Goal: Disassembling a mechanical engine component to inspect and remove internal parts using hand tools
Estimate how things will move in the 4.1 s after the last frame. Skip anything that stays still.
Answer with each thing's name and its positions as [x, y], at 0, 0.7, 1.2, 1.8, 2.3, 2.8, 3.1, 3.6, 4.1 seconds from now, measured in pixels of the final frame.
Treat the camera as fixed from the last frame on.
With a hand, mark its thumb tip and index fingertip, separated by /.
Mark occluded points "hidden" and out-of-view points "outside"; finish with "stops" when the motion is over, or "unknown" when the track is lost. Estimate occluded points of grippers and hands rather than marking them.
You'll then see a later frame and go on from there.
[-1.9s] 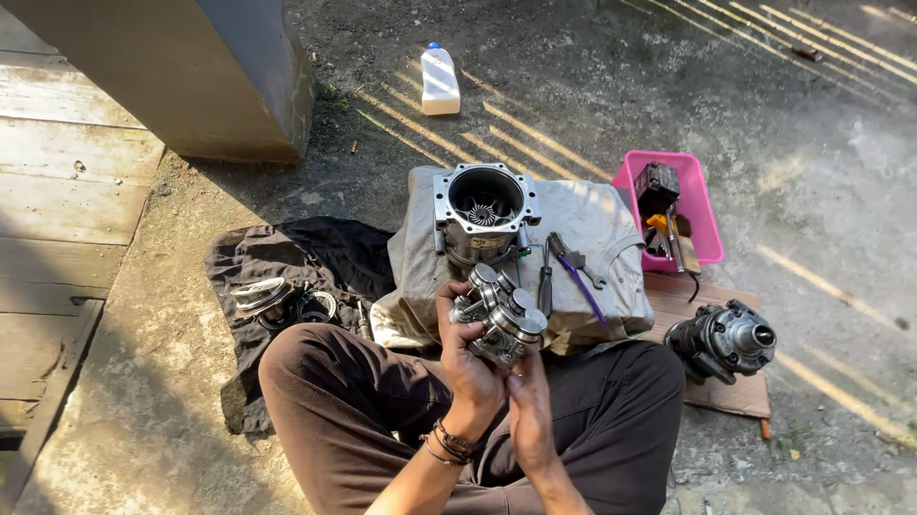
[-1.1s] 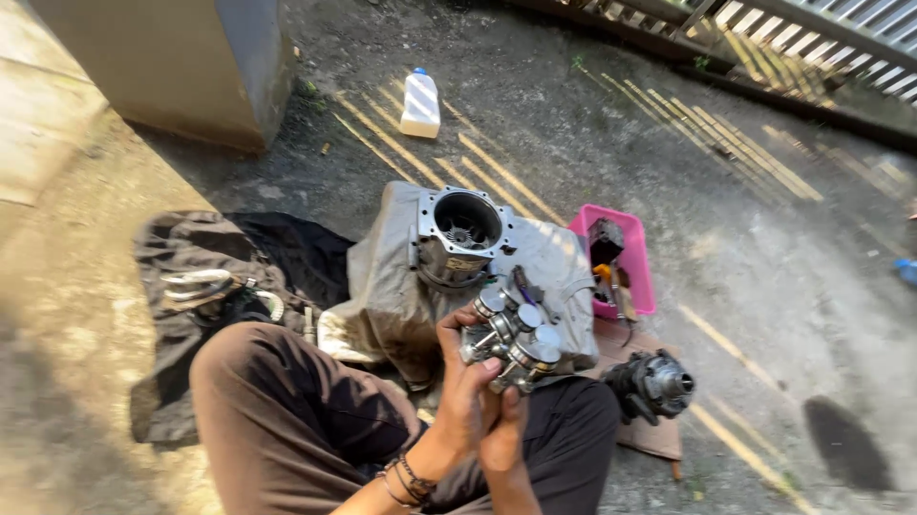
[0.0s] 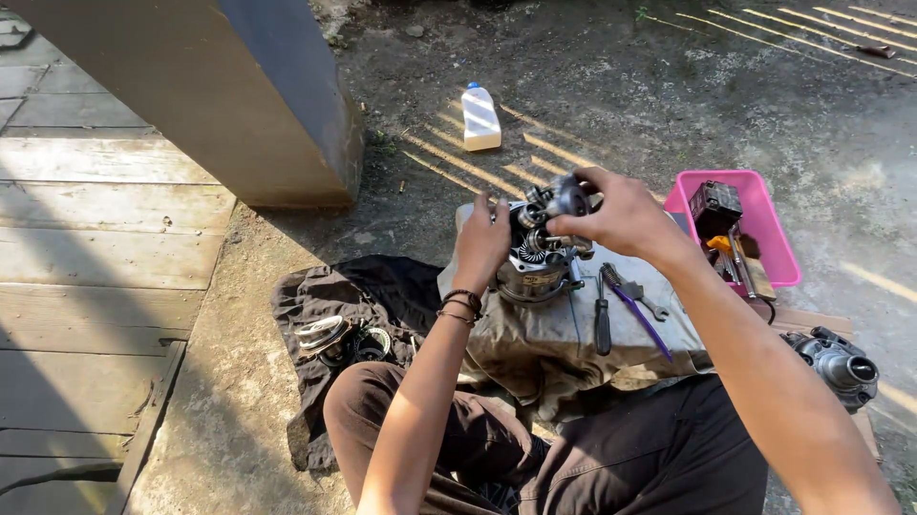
silver piston and swash plate assembly: [556, 215] [542, 255] [534, 262] [531, 263] [534, 263] [527, 267] [523, 267] [516, 269] [514, 270]
round metal compressor housing: [534, 257] [526, 269] [520, 269] [526, 266] [533, 265] [526, 271] [521, 271] stops
left hand: [505, 202]/[492, 194] [491, 239]/[505, 217] [490, 246]/[498, 238] [490, 247]/[498, 243] [490, 248]/[499, 243] [487, 250]/[496, 244] [483, 249]/[492, 246] stops
right hand: [557, 230]/[578, 179] [542, 270]/[560, 220] [517, 290]/[539, 223] [516, 285]/[532, 225] [521, 285]/[522, 244] [528, 288]/[526, 242] [514, 293]/[548, 241] [530, 295]/[519, 236] [521, 299]/[524, 236]

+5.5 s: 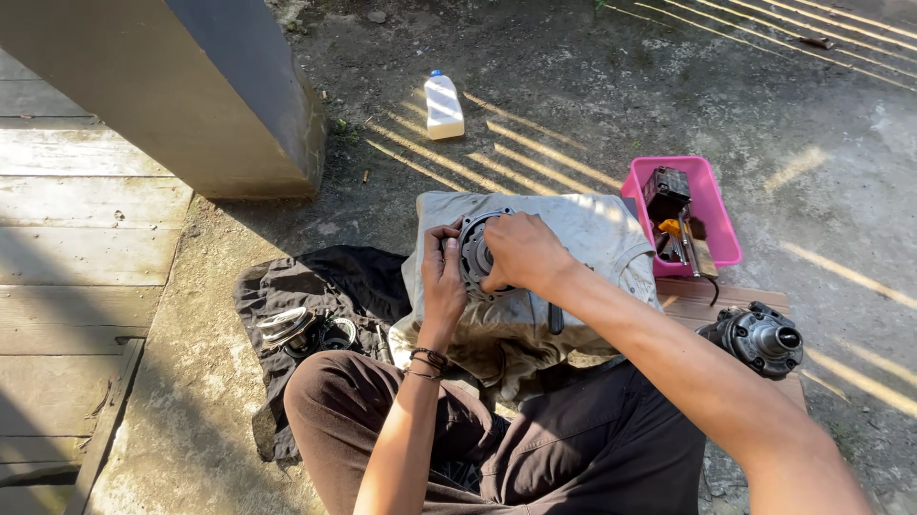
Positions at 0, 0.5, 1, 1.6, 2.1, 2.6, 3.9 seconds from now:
silver piston and swash plate assembly: [486, 255] [500, 258] [505, 256] [503, 256] [506, 252] [502, 249] [494, 249]
round metal compressor housing: [487, 256] [501, 260] [508, 258] [506, 259] [507, 254] [505, 252] [497, 252]
left hand: [451, 239]/[460, 238] [462, 244]/[466, 234] [493, 262]/[498, 221] [504, 252]/[496, 225] [503, 236]/[491, 225] [498, 231]/[489, 223] [489, 235]/[486, 220]
right hand: [483, 281]/[499, 230] [529, 246]/[525, 217] [559, 273]/[538, 248] [536, 300]/[526, 289] [528, 291]/[519, 278] [569, 302]/[581, 292] [547, 311]/[558, 294]

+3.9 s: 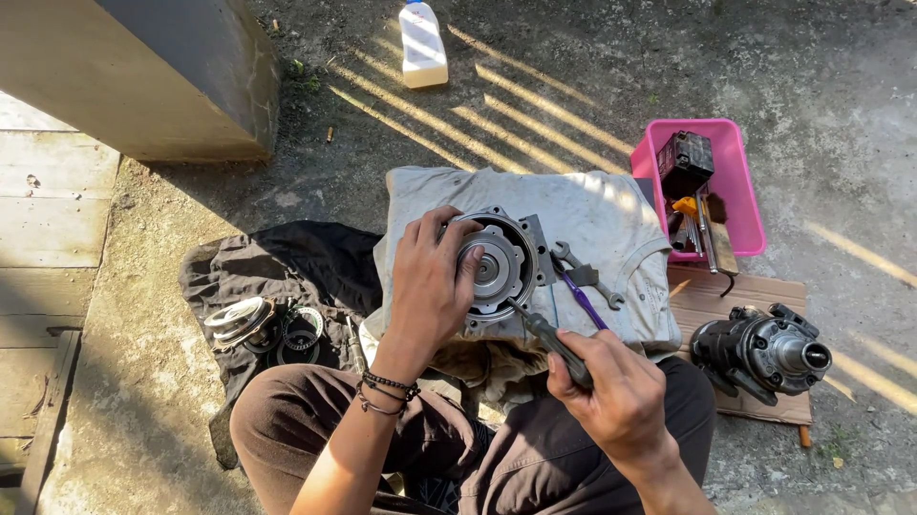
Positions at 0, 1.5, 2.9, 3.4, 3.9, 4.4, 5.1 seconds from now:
silver piston and swash plate assembly: [486, 267] [466, 299] [511, 327] [510, 326] [510, 322] [505, 322] [504, 311]
round metal compressor housing: [489, 270] [472, 290] [504, 305] [504, 305] [505, 302] [499, 302] [496, 296]
black-handled screwdriver: [552, 340] [519, 331] [577, 323] [569, 321] [541, 322] [526, 313] [568, 309]
left hand: [479, 249]/[475, 228] [491, 318]/[456, 260] [525, 347]/[504, 298] [523, 343]/[487, 305] [525, 329]/[494, 306] [517, 328]/[488, 310] [518, 333]/[481, 286]
right hand: [551, 352]/[566, 333] [520, 349]/[530, 319] [568, 327]/[573, 308] [558, 321]/[558, 300] [528, 313]/[534, 302] [520, 318]/[529, 301] [549, 310]/[549, 289]

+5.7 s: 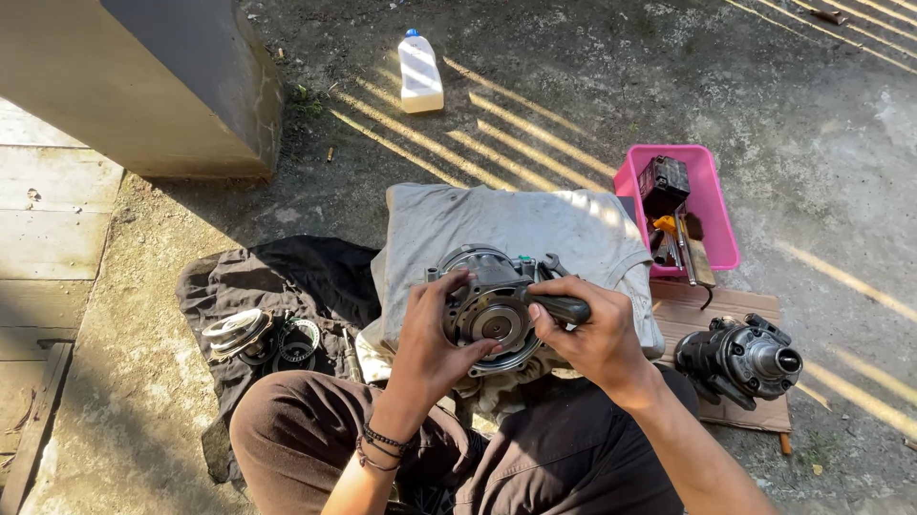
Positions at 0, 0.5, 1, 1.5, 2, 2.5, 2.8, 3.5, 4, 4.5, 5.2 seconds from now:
black-handled screwdriver: [550, 305] [557, 314] [552, 316] [554, 320] [568, 318] [572, 324] [559, 341] [551, 370] [551, 369] [563, 389] [573, 362]
left hand: [503, 347]/[467, 267] [499, 354]/[469, 280] [501, 352]/[474, 282] [503, 354]/[472, 285] [503, 345]/[468, 288] [494, 329]/[468, 292] [491, 328]/[462, 290] [484, 334]/[457, 297] [485, 335]/[456, 302] [495, 340]/[461, 307] [495, 344]/[463, 314]
right hand: [536, 302]/[530, 292] [537, 321]/[537, 298] [534, 319]/[536, 298] [535, 323]/[537, 303] [549, 312]/[549, 307] [552, 319]/[550, 311] [541, 330]/[543, 327] [535, 361]/[546, 343] [537, 363]/[546, 339] [543, 379]/[554, 366] [557, 364]/[564, 347]

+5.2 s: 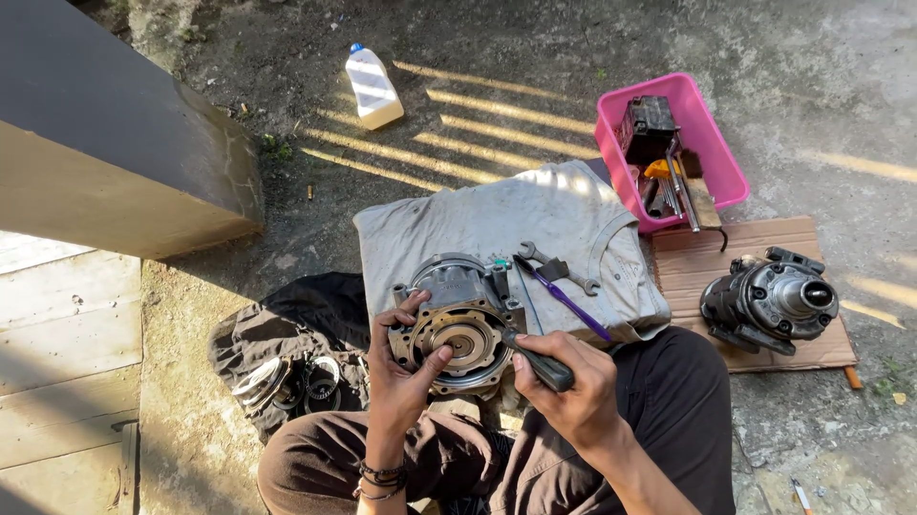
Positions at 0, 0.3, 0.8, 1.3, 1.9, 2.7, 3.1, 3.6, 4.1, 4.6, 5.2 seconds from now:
silver piston and swash plate assembly: [458, 345] [459, 344] [456, 343] [460, 345] [447, 315] [444, 282] [448, 279] [444, 278] [446, 270] [437, 273] [438, 241]
round metal compressor housing: [456, 325] [456, 326] [454, 328] [453, 331] [448, 314] [448, 284] [451, 280] [448, 279] [449, 272] [439, 276] [445, 252]
black-handled screwdriver: [532, 356] [530, 353] [522, 361] [565, 374] [489, 390] [541, 393] [480, 378] [448, 372] [447, 358] [479, 349] [632, 273]
left hand: [454, 353]/[415, 329] [454, 354]/[415, 328] [459, 353]/[416, 327] [450, 354]/[422, 316] [433, 350]/[398, 268] [430, 318]/[402, 254] [434, 310]/[402, 254] [434, 313]/[401, 255] [430, 304]/[399, 249] [431, 304]/[395, 252] [440, 236]/[390, 225]
right hand: [515, 361]/[519, 343] [512, 357]/[513, 338] [502, 345]/[503, 337] [567, 370]/[580, 346] [503, 385]/[509, 355] [546, 382]/[550, 361] [484, 354]/[485, 344] [457, 348]/[454, 340] [452, 327]/[448, 323] [469, 324]/[472, 323] [623, 272]/[626, 246]

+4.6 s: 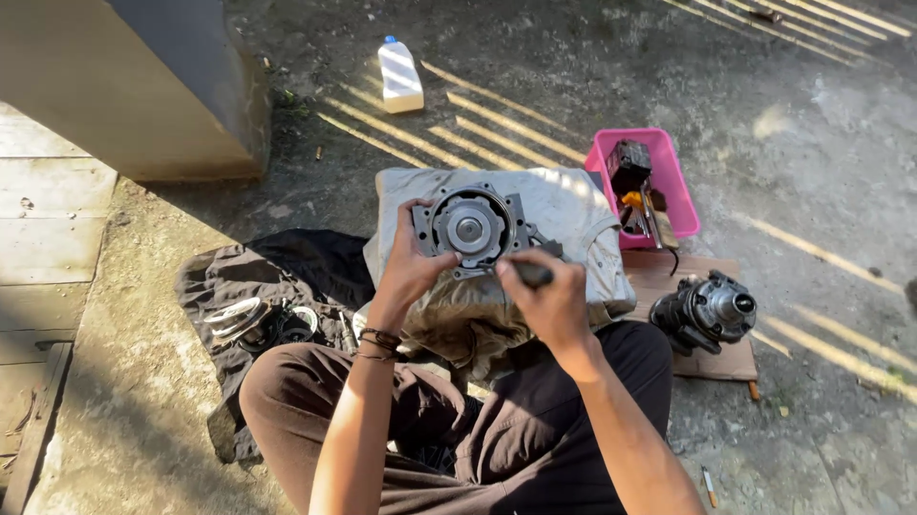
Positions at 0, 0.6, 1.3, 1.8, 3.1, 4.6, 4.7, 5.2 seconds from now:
silver piston and swash plate assembly: [468, 229] [472, 205] [472, 221] [468, 225] [464, 220] [472, 248] [474, 253] [470, 242]
black-handled screwdriver: [524, 270] [627, 260] [595, 243] stops
left hand: [459, 253]/[433, 205] [479, 197]/[428, 184] [436, 176]/[427, 185] [421, 187]/[435, 207] [415, 191]/[431, 211] [431, 224]/[439, 232] [443, 230]/[442, 236] [467, 268]/[409, 231]
right hand: [500, 268]/[501, 268] [613, 266]/[620, 244] [480, 240]/[477, 194] [477, 255]/[482, 194] [468, 254]/[479, 193] [460, 278]/[473, 225] [470, 271]/[478, 235] [481, 259]/[505, 199]

